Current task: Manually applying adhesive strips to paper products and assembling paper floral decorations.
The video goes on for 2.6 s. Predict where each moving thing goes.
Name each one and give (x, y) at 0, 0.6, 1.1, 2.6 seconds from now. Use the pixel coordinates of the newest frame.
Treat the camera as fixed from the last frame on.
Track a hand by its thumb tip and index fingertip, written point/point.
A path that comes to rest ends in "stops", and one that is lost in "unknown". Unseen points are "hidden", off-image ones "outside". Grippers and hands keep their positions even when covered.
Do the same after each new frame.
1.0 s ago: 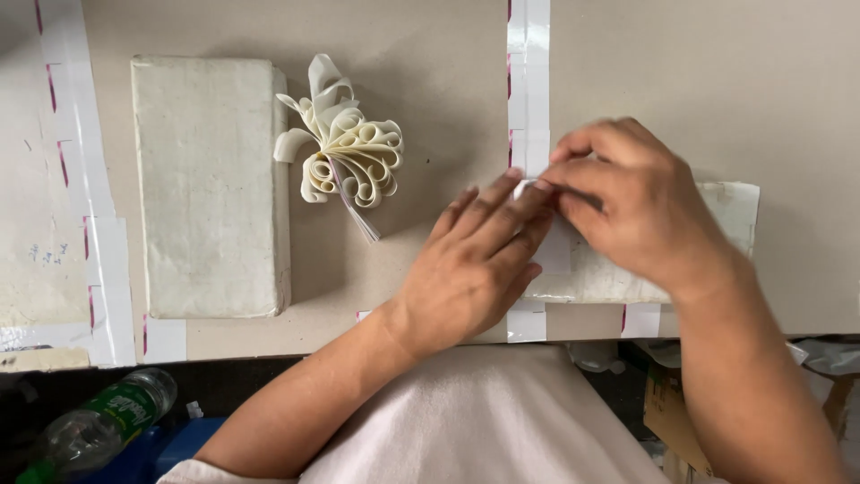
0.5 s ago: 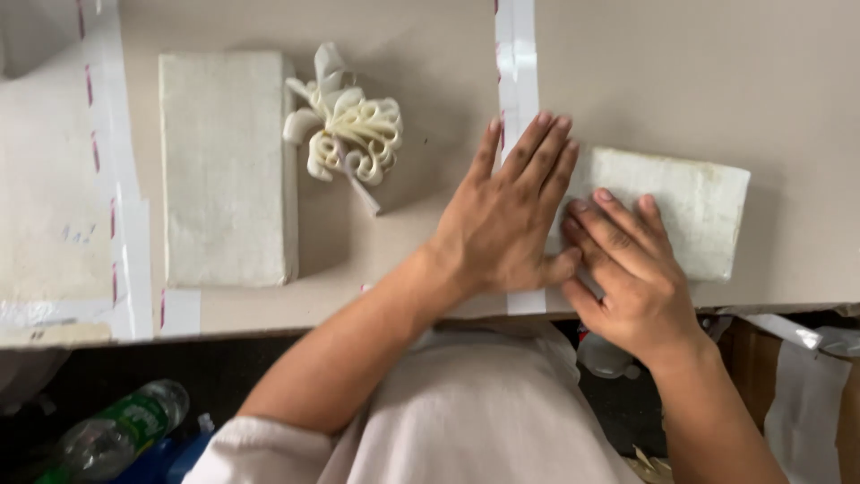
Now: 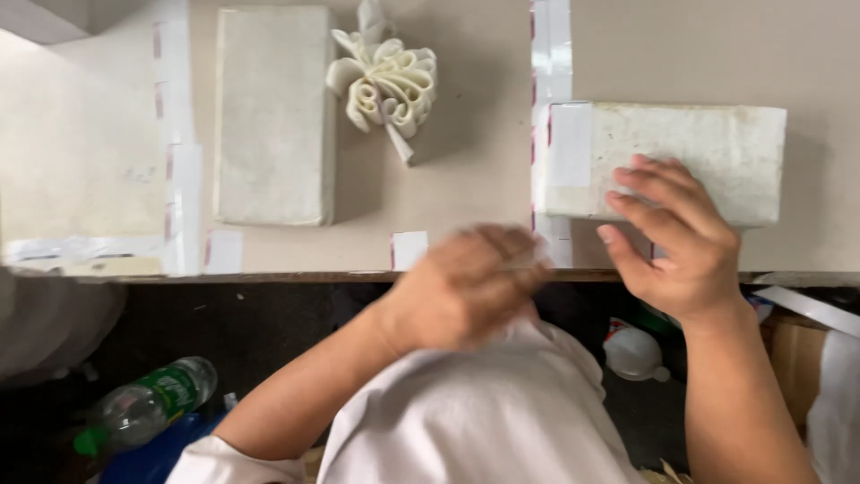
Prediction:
white paper-wrapped block: (664, 161) (662, 179) (662, 179) (637, 158)
bundle of adhesive strips with curled backing: (384, 83) (403, 80) (475, 91) (456, 93)
left hand: (528, 299)/(545, 257) (376, 114)/(377, 41) (447, 136)/(415, 41) (572, 225)/(571, 196)
right hand: (597, 227)/(598, 208) (414, 153)/(399, 129) (476, 144)/(465, 108) (610, 138)/(605, 111)

